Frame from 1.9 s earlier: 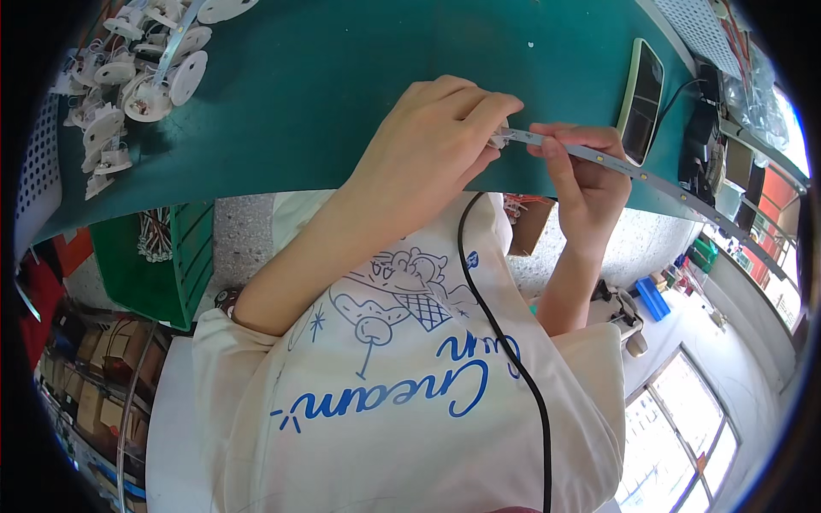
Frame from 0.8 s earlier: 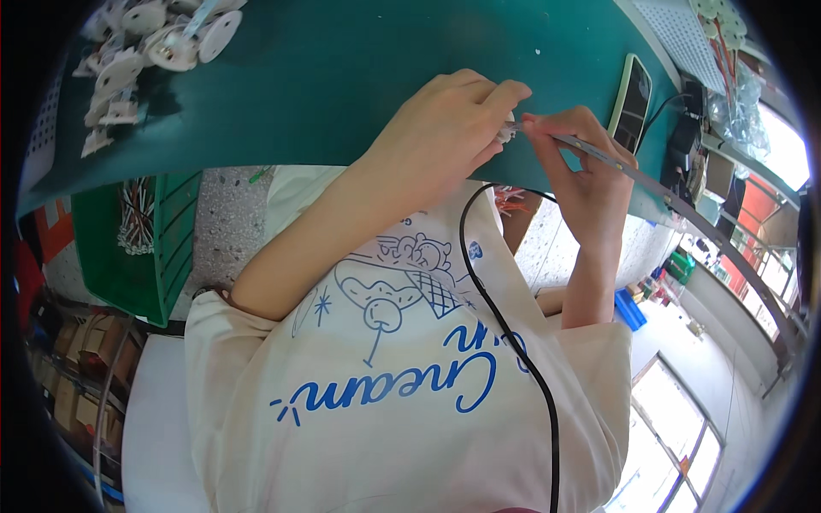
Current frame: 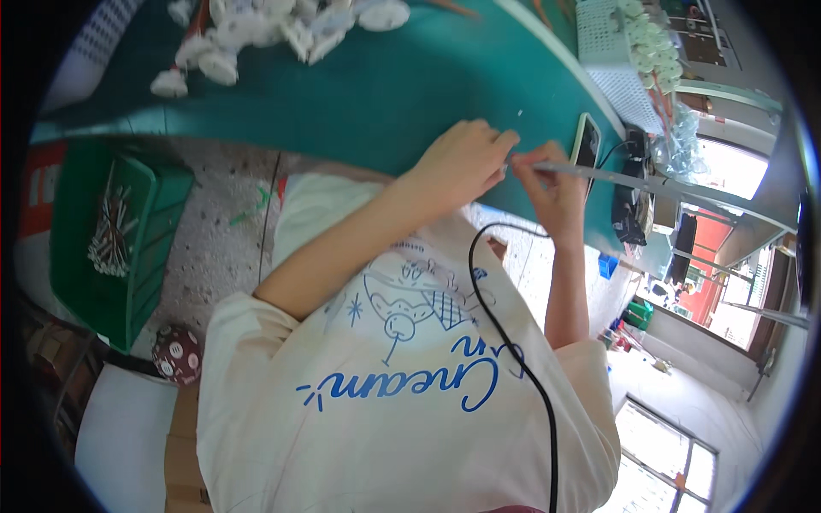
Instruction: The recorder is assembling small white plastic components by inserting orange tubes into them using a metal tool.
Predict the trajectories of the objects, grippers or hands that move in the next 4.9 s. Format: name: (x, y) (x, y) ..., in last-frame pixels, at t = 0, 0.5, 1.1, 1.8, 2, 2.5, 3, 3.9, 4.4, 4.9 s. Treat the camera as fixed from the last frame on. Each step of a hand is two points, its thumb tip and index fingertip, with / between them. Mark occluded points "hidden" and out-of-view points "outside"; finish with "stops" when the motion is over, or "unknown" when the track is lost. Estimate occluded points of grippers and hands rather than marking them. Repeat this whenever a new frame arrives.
LED strip with white round base: (635, 183) outside hidden hidden hidden hidden hidden hidden hidden hidden
LED strip with white round base: hidden outside (627, 62) (576, 118) (568, 110) (594, 124) (595, 127) (598, 101) (608, 110) (623, 87)
left hand: (502, 171)/(504, 152) (408, 23)/outside (517, 85)/(530, 20) (486, 100)/(489, 74) (487, 111)/(486, 83) (496, 118)/(496, 89) (497, 119)/(497, 89) (499, 123)/(497, 90) (495, 124)/(500, 93) (479, 122)/(477, 78)
right hand: (515, 162)/(521, 158) (527, 12)/(535, 5) (713, 134)/(714, 120) (522, 82)/(511, 75) (539, 98)/(525, 88) (527, 101)/(531, 99) (531, 110)/(534, 102) (522, 100)/(528, 95) (517, 99)/(526, 99) (519, 92)/(525, 92)

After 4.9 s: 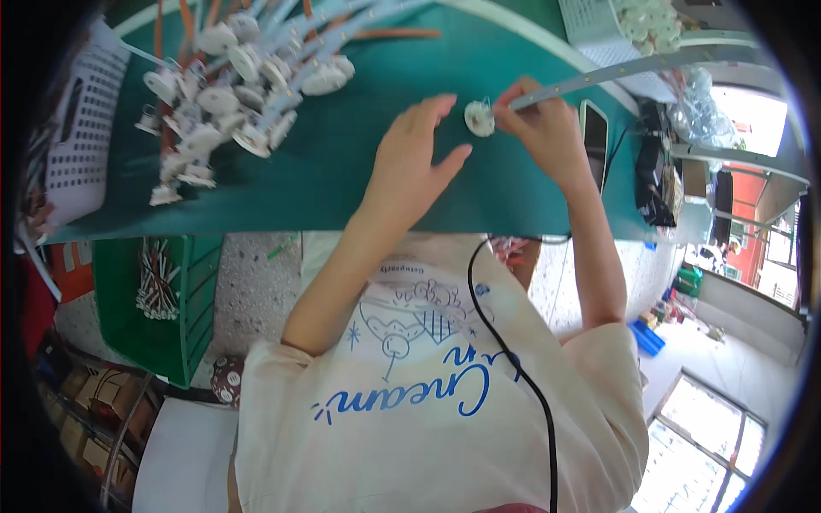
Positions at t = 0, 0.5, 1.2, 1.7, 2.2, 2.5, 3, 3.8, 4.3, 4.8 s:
LED strip with white round base: (609, 73) (286, 33) stops
LED strip with white round base: hidden hidden outside outside (705, 95) (607, 151) (587, 127) (589, 156) (585, 163) (581, 159)
left hand: (463, 147)/(449, 103) (400, 146)/(396, 117) (401, 142)/(395, 115) (411, 134)/(406, 104) (522, 150)/(527, 103) (487, 144)/(497, 101) (477, 147)/(485, 100) (482, 179)/(495, 144) (491, 176)/(480, 149) (491, 175)/(481, 149)
right hand: (499, 104)/(507, 102) outside outside unknown

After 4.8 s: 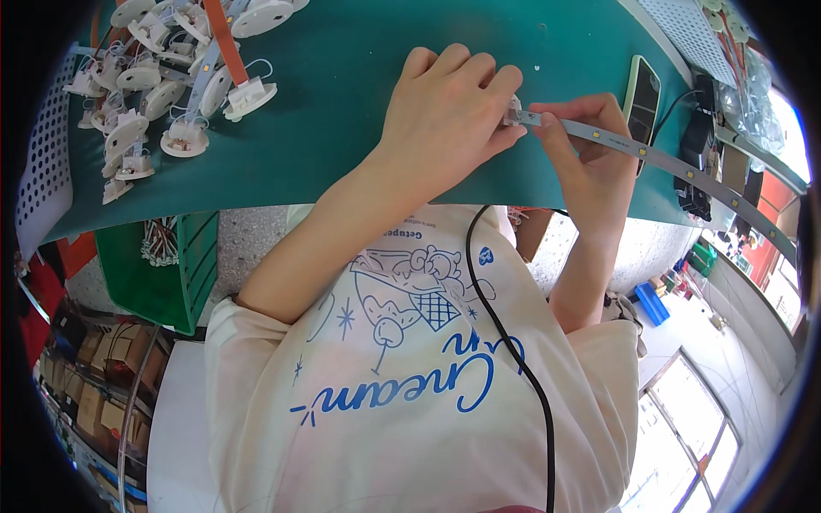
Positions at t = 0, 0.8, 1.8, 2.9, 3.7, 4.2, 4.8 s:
LED strip with white round base: (648, 154) (654, 141) (648, 149) (659, 166) (126, 35) stops
LED strip with white round base: hidden hidden hidden hidden outside outside (650, 21)
left hand: (511, 127)/(500, 93) (511, 129)/(508, 90) (516, 130)/(513, 89) (507, 128)/(514, 84) (167, 64)/(115, 42) (492, 75)/outside (520, 79)/(529, 48)
right hand: (541, 115)/(555, 113) (548, 113)/(566, 113) (549, 109)/(571, 116) (538, 108)/(549, 103) outside unknown

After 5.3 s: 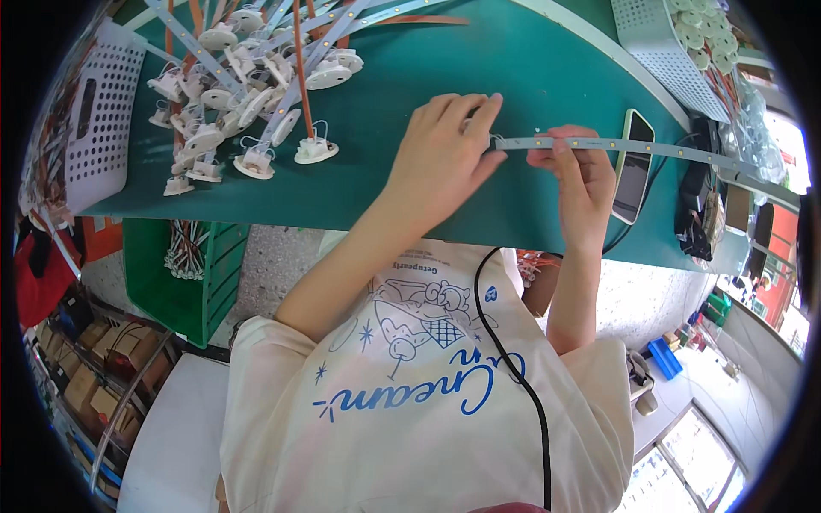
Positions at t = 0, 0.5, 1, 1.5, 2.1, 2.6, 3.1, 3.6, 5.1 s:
LED strip with white round base: (629, 146) (598, 149) (604, 157) (603, 161) (599, 150) (601, 120) (314, 39) stops
LED strip with white round base: hidden hidden hidden hidden hidden hidden outside hidden (645, 214)
left hand: (493, 153)/(501, 100) (477, 158)/(483, 110) (489, 176)/(489, 134) (496, 170)/(483, 140) (497, 170)/(491, 139) (500, 164)/(492, 112) (289, 94)/(225, 44) (444, 143)/(442, 83) (520, 166)/(542, 149)
right hand: (551, 140)/(551, 131) (565, 133)/(556, 125) (536, 143)/(541, 142) (520, 149)/(535, 149) (512, 141)/(525, 149) (524, 132)/(537, 115) outside unknown

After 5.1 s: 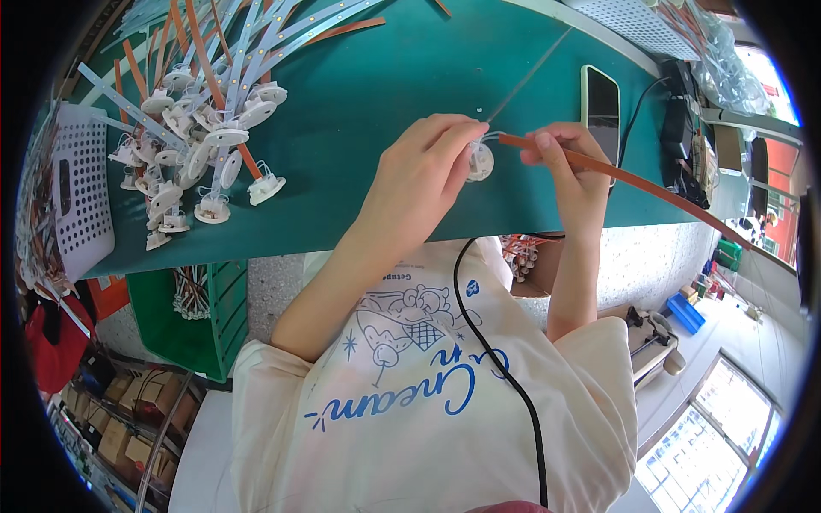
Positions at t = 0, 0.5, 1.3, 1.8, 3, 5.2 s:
LED strip with white round base: (616, 173) (582, 159) (616, 163) (623, 141) (637, 135) (633, 143)
LED strip with white round base: (523, 81) (517, 89) (396, 64) stops
left hand: (468, 152)/(485, 130) (461, 145)/(463, 137) (490, 158)/(497, 122) (497, 153)/(500, 121) stops
right hand: (539, 135)/(537, 132) (501, 123)/(499, 120) (539, 137)/(542, 124) (537, 127)/(537, 124) (515, 132)/(526, 133) (516, 134)/(528, 131)

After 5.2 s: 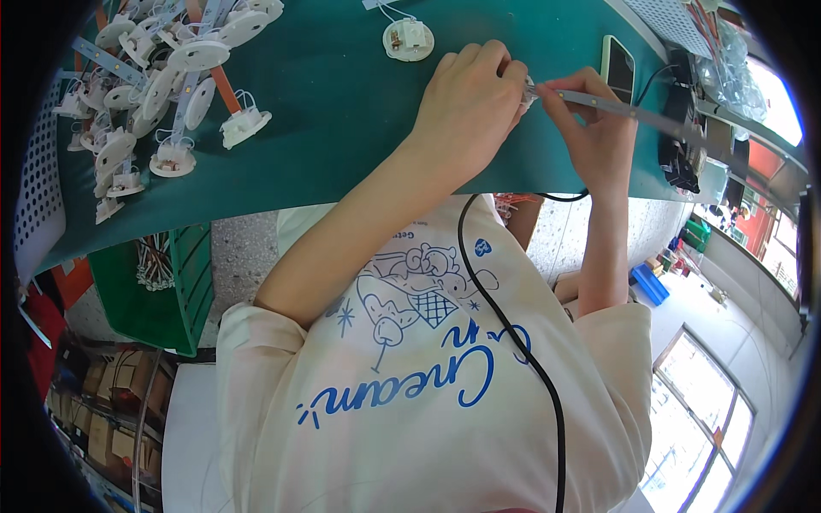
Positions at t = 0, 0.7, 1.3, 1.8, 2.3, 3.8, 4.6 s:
LED strip with white round base: (654, 121) outside (423, 41) stops
LED strip with white round base: (387, 6) outside (576, 34) (623, 99) (627, 99) (644, 111) (648, 84)
left hand: (514, 105)/(518, 74) outside (470, 116)/(468, 67) (474, 119)/(468, 78) (477, 119)/(469, 82) (485, 113)/(480, 77) (485, 116)/(482, 73)
right hand: (539, 87)/(551, 86) outside (510, 53)/(541, 43) (519, 84)/(517, 77) (507, 87)/(521, 83) (506, 85)/(523, 88) (501, 80)/(516, 80)

